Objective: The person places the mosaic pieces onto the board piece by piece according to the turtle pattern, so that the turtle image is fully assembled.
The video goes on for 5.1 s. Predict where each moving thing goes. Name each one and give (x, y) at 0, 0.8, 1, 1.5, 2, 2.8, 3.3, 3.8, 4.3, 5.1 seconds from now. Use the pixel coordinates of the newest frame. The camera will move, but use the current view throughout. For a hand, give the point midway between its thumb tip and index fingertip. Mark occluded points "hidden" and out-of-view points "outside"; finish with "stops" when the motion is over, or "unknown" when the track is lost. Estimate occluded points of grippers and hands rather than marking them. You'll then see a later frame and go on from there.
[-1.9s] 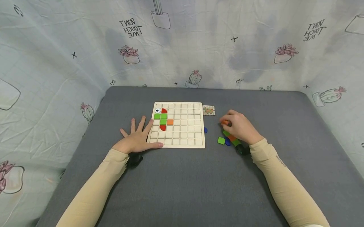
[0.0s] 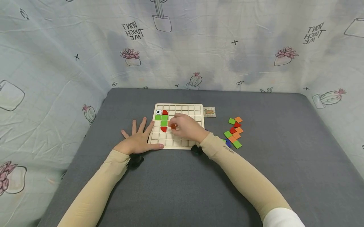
right hand: (169, 129) (168, 131) (167, 131) (169, 128) (180, 129) (203, 136) (216, 139) (226, 141) (229, 142) (229, 143)

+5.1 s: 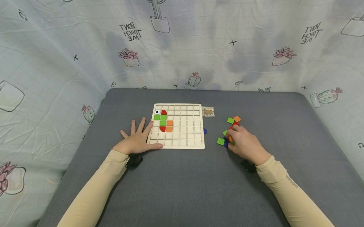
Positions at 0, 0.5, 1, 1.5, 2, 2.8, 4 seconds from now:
orange square tile: (230, 139) (230, 139) (230, 139) (227, 137) (213, 136) (187, 123) (176, 122)
right hand: (228, 143) (228, 143) (227, 142) (224, 140) (210, 140) (182, 128) (173, 125)

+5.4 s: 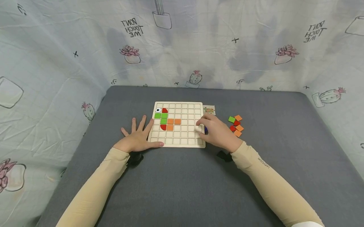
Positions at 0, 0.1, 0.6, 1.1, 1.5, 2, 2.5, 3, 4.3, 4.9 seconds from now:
green square tile: (221, 140) (221, 140) (221, 140) (221, 140) (221, 140) (221, 140) (220, 139) (215, 137) (178, 127) (177, 127)
right hand: (197, 131) (200, 132) (213, 140) (215, 142) (217, 142) (217, 143) (217, 142) (212, 140) (175, 130) (174, 130)

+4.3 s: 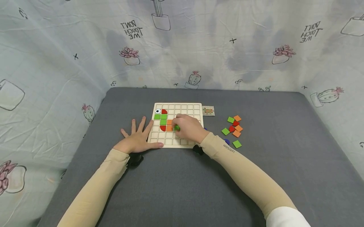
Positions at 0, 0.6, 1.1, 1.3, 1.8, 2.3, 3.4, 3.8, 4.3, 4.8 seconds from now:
right hand: (174, 130) (174, 130) (173, 130) (173, 130) (177, 131) (188, 135) (224, 144) (226, 147) (225, 152) (227, 152)

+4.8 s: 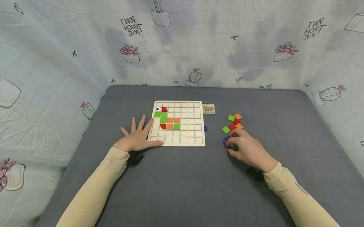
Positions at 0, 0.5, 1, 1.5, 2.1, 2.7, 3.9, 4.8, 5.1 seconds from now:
green square tile: (237, 143) (236, 144) (232, 145) (225, 143) (215, 134) (195, 123) (184, 118) stops
blue rounded mosaic piece: (226, 141) (224, 139) (222, 139) (217, 136) hidden hidden hidden hidden hidden
right hand: (227, 151) (232, 146) (227, 147) (219, 145) (208, 137) (190, 126) (179, 122) (180, 122) (183, 120)

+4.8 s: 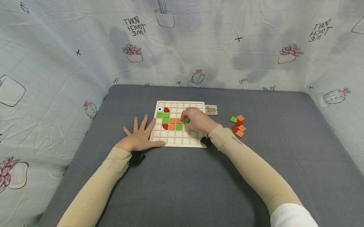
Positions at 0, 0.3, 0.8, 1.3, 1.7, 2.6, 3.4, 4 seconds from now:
orange square tile: (240, 133) (240, 133) (240, 133) (240, 133) (240, 133) (240, 133) (220, 131) (199, 127)
right hand: (183, 122) (185, 121) (206, 125) (228, 129) (234, 134) (236, 134) (216, 134) (194, 130)

